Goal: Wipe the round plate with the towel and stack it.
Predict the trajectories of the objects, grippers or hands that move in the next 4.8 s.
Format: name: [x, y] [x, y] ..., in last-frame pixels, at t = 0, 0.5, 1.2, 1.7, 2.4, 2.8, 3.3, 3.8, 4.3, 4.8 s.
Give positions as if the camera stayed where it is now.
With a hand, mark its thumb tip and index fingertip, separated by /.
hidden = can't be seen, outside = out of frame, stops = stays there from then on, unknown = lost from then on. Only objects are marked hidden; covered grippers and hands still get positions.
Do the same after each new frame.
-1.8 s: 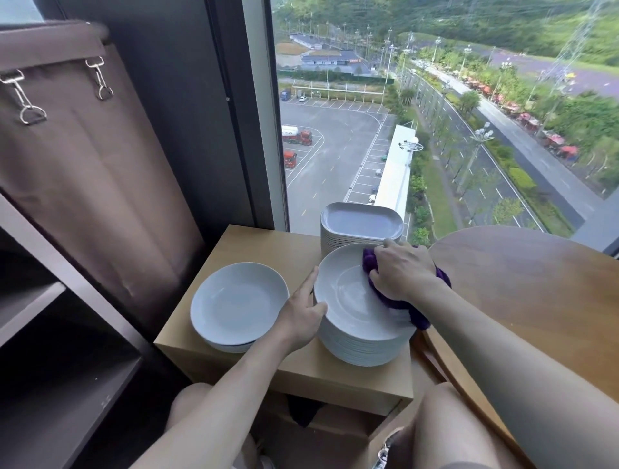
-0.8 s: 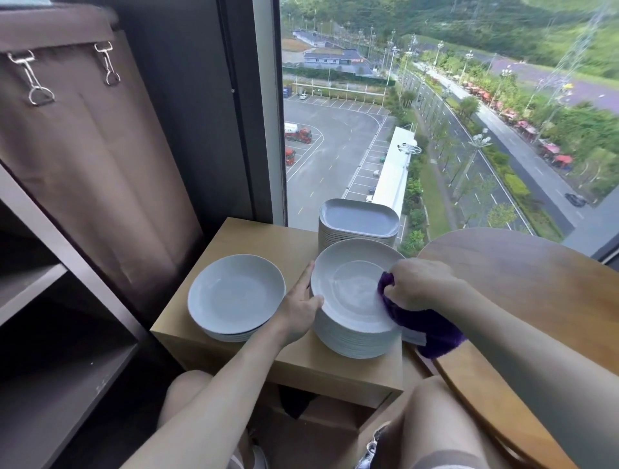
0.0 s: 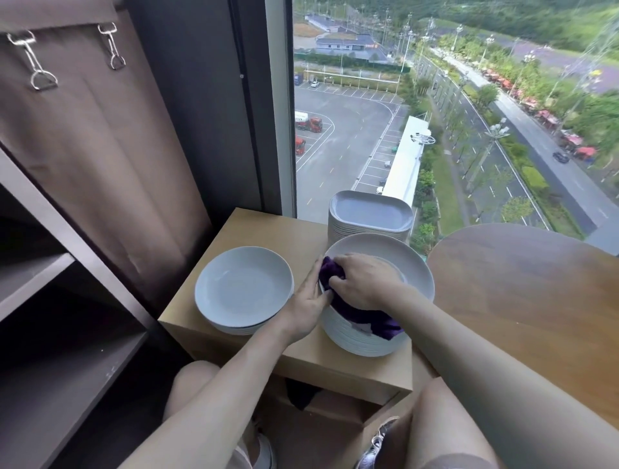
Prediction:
purple towel: [358, 308] [403, 333] [371, 289] [401, 334] [398, 274] [370, 309] [419, 320] [415, 319] [412, 322] [397, 301]
round white plate: [377, 279] [377, 279] [377, 279] [377, 279] [377, 279] [377, 279] [374, 280] [375, 279] [372, 279] [298, 265]
left hand: [334, 289]/[323, 255] [331, 291]/[321, 254] [329, 287]/[326, 255] [334, 288]/[322, 252] [329, 293]/[323, 254] [337, 287]/[323, 252] [333, 289]/[328, 254] [325, 284]/[329, 254] [319, 272]/[328, 262] [244, 276]/[250, 259]
right hand: [334, 276]/[343, 281] [368, 304]/[387, 310] [335, 261]/[342, 256] [361, 305]/[381, 310] [355, 252]/[361, 240] [337, 282]/[350, 286] [391, 279]/[407, 284] [398, 281]/[412, 287] [397, 283]/[412, 291] [386, 258]/[399, 270]

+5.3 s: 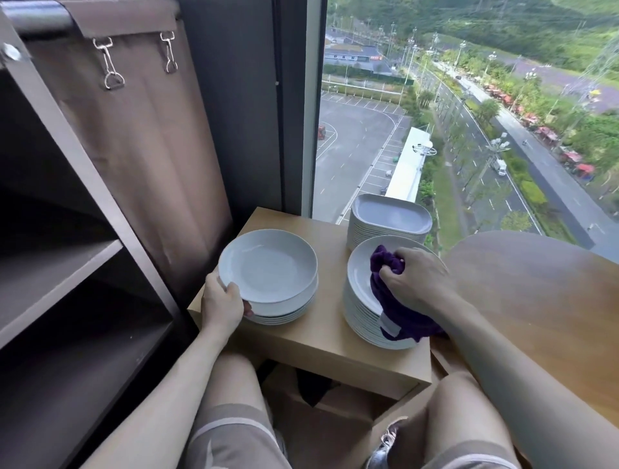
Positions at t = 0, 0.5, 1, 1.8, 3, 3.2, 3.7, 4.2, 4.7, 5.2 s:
purple towel: [399, 304] [400, 309] [413, 308] [443, 301] [404, 313] [423, 330] [434, 274] [395, 294] [447, 334] [423, 270]
round white plate: [268, 265] [269, 275] [272, 276] stops
left hand: [228, 286]/[227, 275] [235, 294]/[233, 285] [237, 296]/[236, 298] [360, 295]/[351, 248] [374, 300]/[352, 248] [369, 299]/[352, 248] [365, 301]/[355, 252] [356, 280]/[351, 252] [358, 289]/[349, 252] [358, 292]/[352, 252]
right hand: [387, 266]/[399, 276] [389, 269]/[400, 282] [406, 273]/[417, 286] [435, 265]/[446, 264] [375, 296]/[382, 299] [397, 305]/[411, 308] [395, 255]/[404, 249] [358, 281]/[361, 277] [411, 303]/[427, 302] [379, 251]/[386, 242]

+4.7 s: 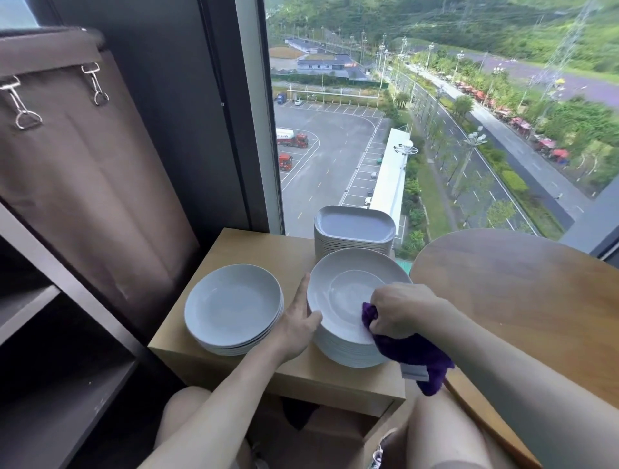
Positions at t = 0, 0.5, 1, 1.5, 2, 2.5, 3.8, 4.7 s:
purple towel: [410, 350] [386, 281] [360, 320] [412, 310] [360, 297] [380, 343] [368, 324] [397, 281]
right hand: [372, 319]/[387, 317] [340, 267]/[348, 256] [324, 308]/[337, 310] [381, 282]/[395, 286] [324, 277]/[332, 278] [343, 315]/[364, 321] [332, 308]/[351, 316] [362, 276]/[372, 270]

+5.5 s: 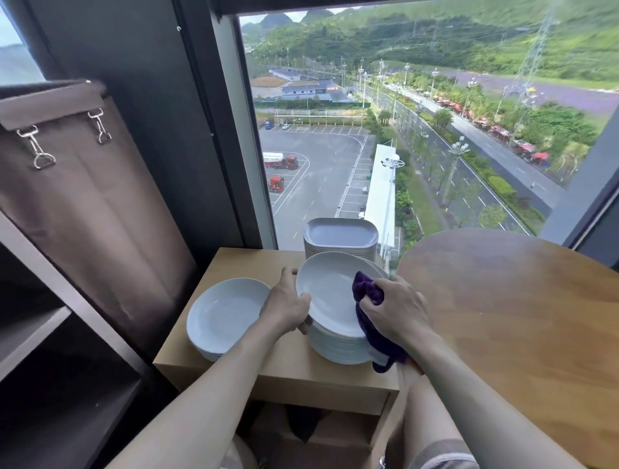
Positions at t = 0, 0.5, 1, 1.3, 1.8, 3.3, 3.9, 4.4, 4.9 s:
purple towel: [375, 321] [374, 321] [349, 323] [344, 326] [342, 333] [367, 301] [352, 319] [379, 305] [330, 316]
round white plate: [344, 294] [304, 285] [234, 304] [229, 311] stops
left hand: [299, 298]/[302, 276] [258, 301]/[263, 286] [198, 337]/[201, 319] [194, 341]/[191, 324] [200, 342]/[198, 343] [310, 318]/[303, 278] [310, 320]/[300, 280] [310, 319]/[306, 277] [314, 317]/[301, 281]
right hand: [366, 294]/[377, 307] [365, 292]/[374, 304] [337, 297]/[345, 305] [333, 300]/[344, 308] [323, 306]/[339, 312] [337, 281]/[347, 270] [320, 316]/[334, 309] [352, 282]/[365, 277] [306, 304]/[315, 297]

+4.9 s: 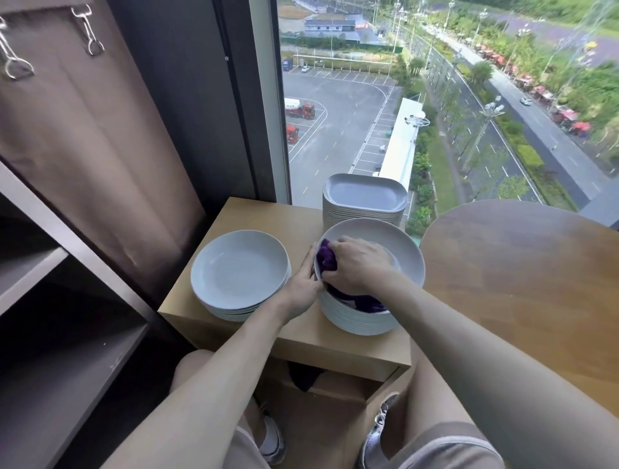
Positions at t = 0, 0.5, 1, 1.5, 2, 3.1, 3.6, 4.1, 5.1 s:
purple towel: [348, 283] [411, 312] [395, 270] [360, 283] [390, 320] [362, 289] [423, 297] [392, 258] [392, 289]
left hand: [330, 282]/[318, 243] [325, 280]/[317, 240] [328, 280]/[318, 241] [317, 253]/[328, 240] [323, 279]/[324, 244] [327, 267]/[324, 244] [322, 278]/[320, 245] stops
right hand: [322, 269]/[333, 261] [370, 292]/[388, 291] [363, 239]/[377, 234] [324, 265]/[333, 267] [355, 288]/[373, 295] [327, 271]/[340, 273] [388, 259]/[399, 265] [339, 241]/[352, 229] [358, 262]/[372, 255]

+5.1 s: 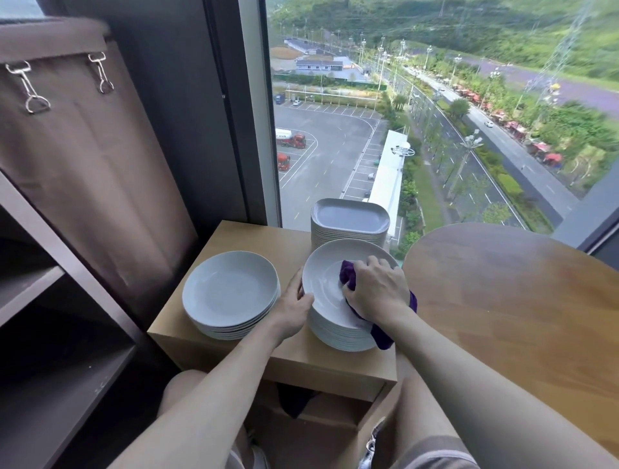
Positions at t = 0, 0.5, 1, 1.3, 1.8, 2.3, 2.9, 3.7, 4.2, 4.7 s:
purple towel: [377, 306] [375, 307] [372, 311] [366, 302] [322, 316] [311, 325] [324, 331] [394, 303] [389, 291] [355, 291]
round white plate: [352, 283] [352, 282] [347, 282] [311, 273] [229, 276] [226, 285] [229, 287] stops
left hand: [312, 291]/[314, 261] [310, 289]/[305, 261] [302, 284]/[305, 254] [270, 287]/[263, 255] [195, 308]/[190, 276] [194, 308]/[188, 280] [192, 312]/[190, 287] [327, 303]/[304, 261] [322, 312]/[306, 264] [327, 307]/[312, 259]
right hand: [345, 280]/[358, 274] [343, 284]/[355, 272] [352, 281]/[363, 286] [350, 269]/[367, 276] [304, 281]/[321, 292] [293, 294]/[309, 303] [310, 300]/[325, 311] [383, 261]/[394, 270] [369, 268]/[371, 259] [318, 276]/[319, 261]

